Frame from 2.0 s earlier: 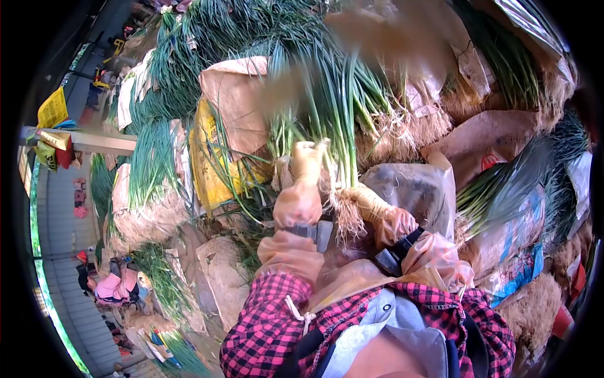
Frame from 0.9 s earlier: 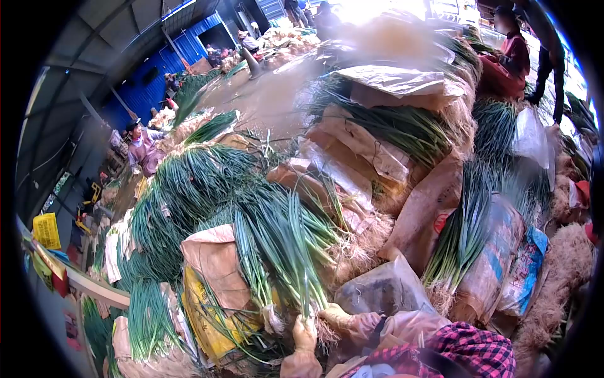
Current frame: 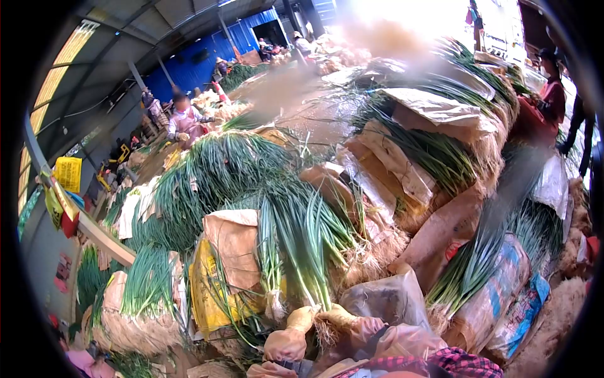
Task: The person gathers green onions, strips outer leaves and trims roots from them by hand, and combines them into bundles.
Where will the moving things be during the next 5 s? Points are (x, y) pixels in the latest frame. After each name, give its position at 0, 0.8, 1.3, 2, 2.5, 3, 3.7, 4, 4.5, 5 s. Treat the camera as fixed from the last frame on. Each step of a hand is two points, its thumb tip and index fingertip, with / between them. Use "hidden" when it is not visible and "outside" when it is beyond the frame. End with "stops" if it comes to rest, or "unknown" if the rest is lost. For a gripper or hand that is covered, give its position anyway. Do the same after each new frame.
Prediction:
large bunch of green onions: (306, 255) (313, 252) (311, 254) (306, 261) (308, 269) (310, 266) (314, 268) (311, 269) stops
left hand: (319, 305)/(310, 309) (308, 285)/(309, 286) (300, 317)/(302, 322) (301, 294)/(301, 294) (299, 307)/(305, 317) (298, 298)/(303, 296) (298, 300)/(299, 298) (302, 290)/(302, 288) (297, 290)/(296, 288) (272, 332)/(250, 320)

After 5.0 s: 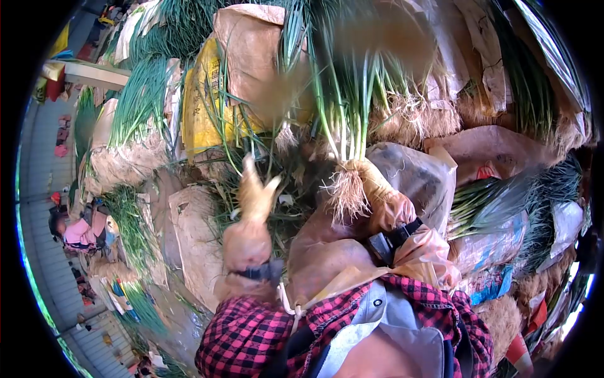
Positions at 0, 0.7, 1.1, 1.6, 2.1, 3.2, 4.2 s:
large bunch of green onions: (349, 104) (369, 124) (384, 120) (360, 113) (353, 109) (350, 107) (348, 109)
small bunch of green onions: (292, 61) (292, 61) (289, 57) (287, 67) (318, 87) hidden hidden
left hand: (271, 172)/(247, 150) (343, 115)/(339, 119) (295, 113)/(285, 113) (290, 128)/(281, 123) (318, 133)/(318, 132) (330, 131)/(327, 133) (333, 137)/(321, 141)
right hand: (344, 162)/(333, 153) (377, 203)/(370, 190) (388, 182)/(364, 170) (350, 180)/(346, 169) (329, 162)/(326, 157) (333, 165)/(329, 159) (336, 166)/(334, 158)

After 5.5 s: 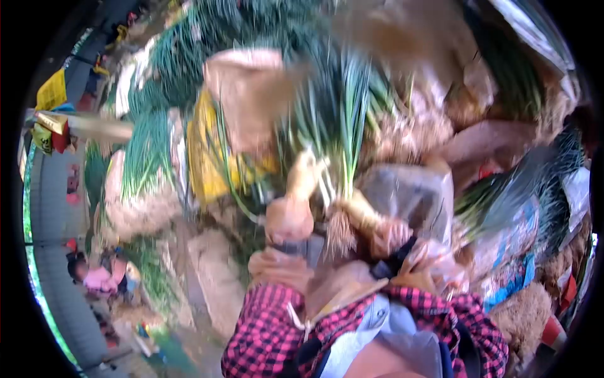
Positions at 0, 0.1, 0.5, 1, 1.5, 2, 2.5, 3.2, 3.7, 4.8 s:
large bunch of green onions: (340, 128) (340, 118) (335, 116) (340, 129) (404, 136) (370, 118) (352, 135) (360, 120) (358, 129) (355, 134)
handful of thin green onions: hidden hidden hidden hidden (322, 124) (287, 101) (287, 119) (288, 110) (312, 132) hidden
left hand: (325, 159)/(312, 153) (329, 156)/(319, 158) (294, 169)/(292, 160) (328, 170)/(325, 163) (245, 90)/(241, 102) (284, 136)/(283, 138) (301, 199)/(311, 201) (297, 143)/(298, 151) (341, 181)/(336, 179) (291, 152)/(288, 159)
right hand: (335, 201)/(330, 193) (336, 199)/(331, 186) (336, 197)/(332, 197) (339, 199)/(331, 197) (385, 207)/(374, 199) (372, 187)/(359, 178) (340, 193)/(333, 183) (350, 192)/(342, 180) (341, 195)/(336, 188) (345, 193)/(339, 188)

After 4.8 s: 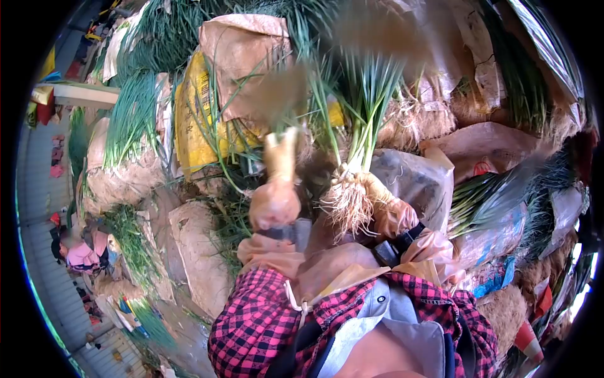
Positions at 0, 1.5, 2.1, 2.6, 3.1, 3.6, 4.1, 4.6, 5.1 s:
thin green onion with roots: hidden (320, 93) (320, 93) (320, 93) (320, 93) (320, 93) (320, 93) (307, 75) (324, 88)
left hand: (291, 125)/(286, 132) (287, 197)/(289, 207) (339, 201)/(336, 207) (327, 133)/(316, 134) (337, 132)/(334, 132) (333, 146)/(337, 148) (339, 163)/(331, 167) (315, 119)/(304, 122) (327, 117)/(327, 119)
right hand: (348, 175)/(342, 168) (345, 176)/(335, 160) (349, 180)/(344, 177) (341, 186)/(330, 170) (343, 183)/(336, 173) (350, 183)/(337, 174) (346, 182)/(339, 172) (353, 185)/(342, 173) (348, 185)/(338, 176)

